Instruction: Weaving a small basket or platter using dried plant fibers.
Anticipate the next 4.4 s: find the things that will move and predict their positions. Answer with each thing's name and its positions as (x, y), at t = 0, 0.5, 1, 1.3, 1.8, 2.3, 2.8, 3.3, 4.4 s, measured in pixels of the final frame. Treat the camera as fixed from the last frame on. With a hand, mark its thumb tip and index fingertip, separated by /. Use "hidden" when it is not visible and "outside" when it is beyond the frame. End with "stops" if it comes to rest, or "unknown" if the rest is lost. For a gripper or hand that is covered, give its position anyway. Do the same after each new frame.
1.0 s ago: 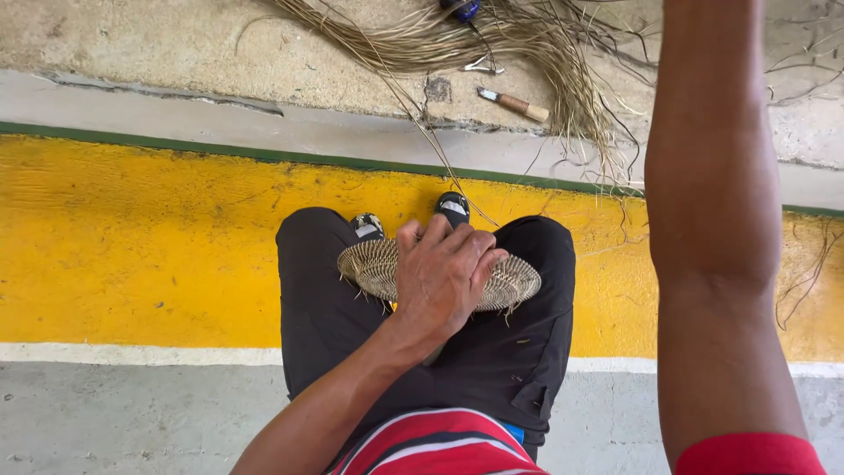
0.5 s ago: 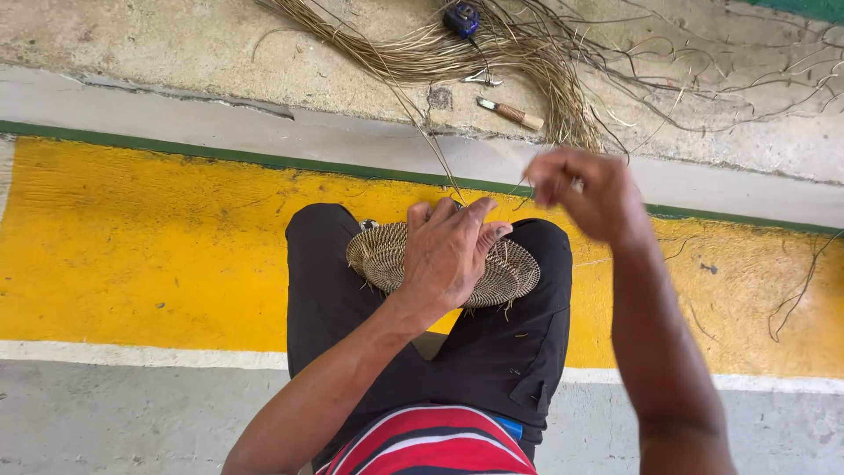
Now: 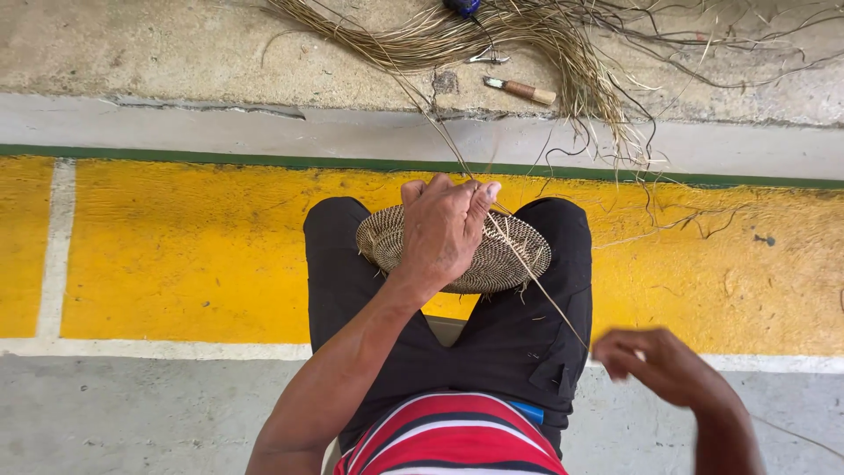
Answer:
small woven basket: (454, 249) (464, 247) (458, 242) (451, 236) (452, 227) (451, 235) (455, 241) stops
small wooden-handled knife: (520, 90) (520, 90) (520, 90) (520, 90) (508, 93) (513, 126) (522, 187) (537, 178) (516, 197)
long pale weaving fiber strand: (543, 290) (557, 303) (534, 306) (527, 283) (537, 257) (540, 259) (546, 259) stops
left hand: (499, 192)/(482, 206) (511, 197)/(489, 209) (497, 201)/(490, 193) (487, 194)/(481, 187) (484, 195)/(480, 197) (490, 201)/(483, 198) (490, 197)/(487, 193) (488, 205)/(486, 203) (492, 208)/(488, 204)
right hand: (598, 353)/(591, 356) (589, 278)/(583, 268) (530, 108)/(533, 141) (539, 71)/(522, 93) (500, 93)/(500, 86) (554, 165)/(529, 162) (515, 184)/(506, 157) (527, 181)/(522, 160) (511, 195)/(508, 178)

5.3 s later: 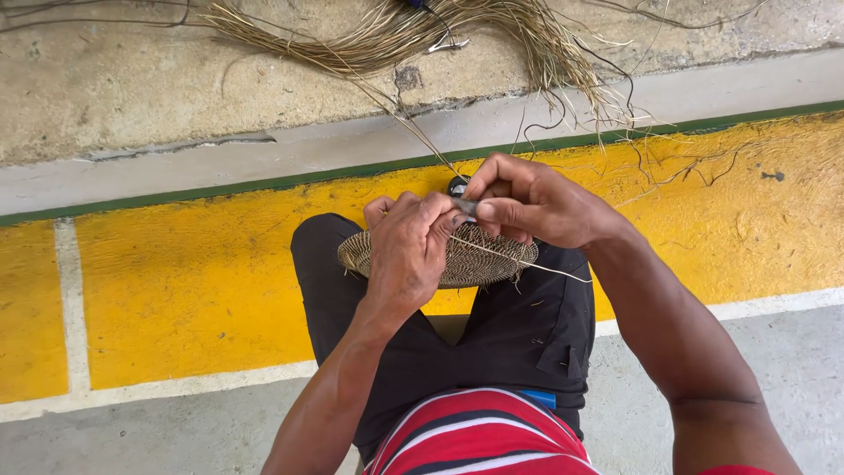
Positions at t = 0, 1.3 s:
long pale weaving fiber strand: (522, 261) (503, 259)
left hand: (463, 214)/(459, 210) (453, 228)/(460, 234)
right hand: (486, 207)/(474, 196) (499, 162)/(485, 151)

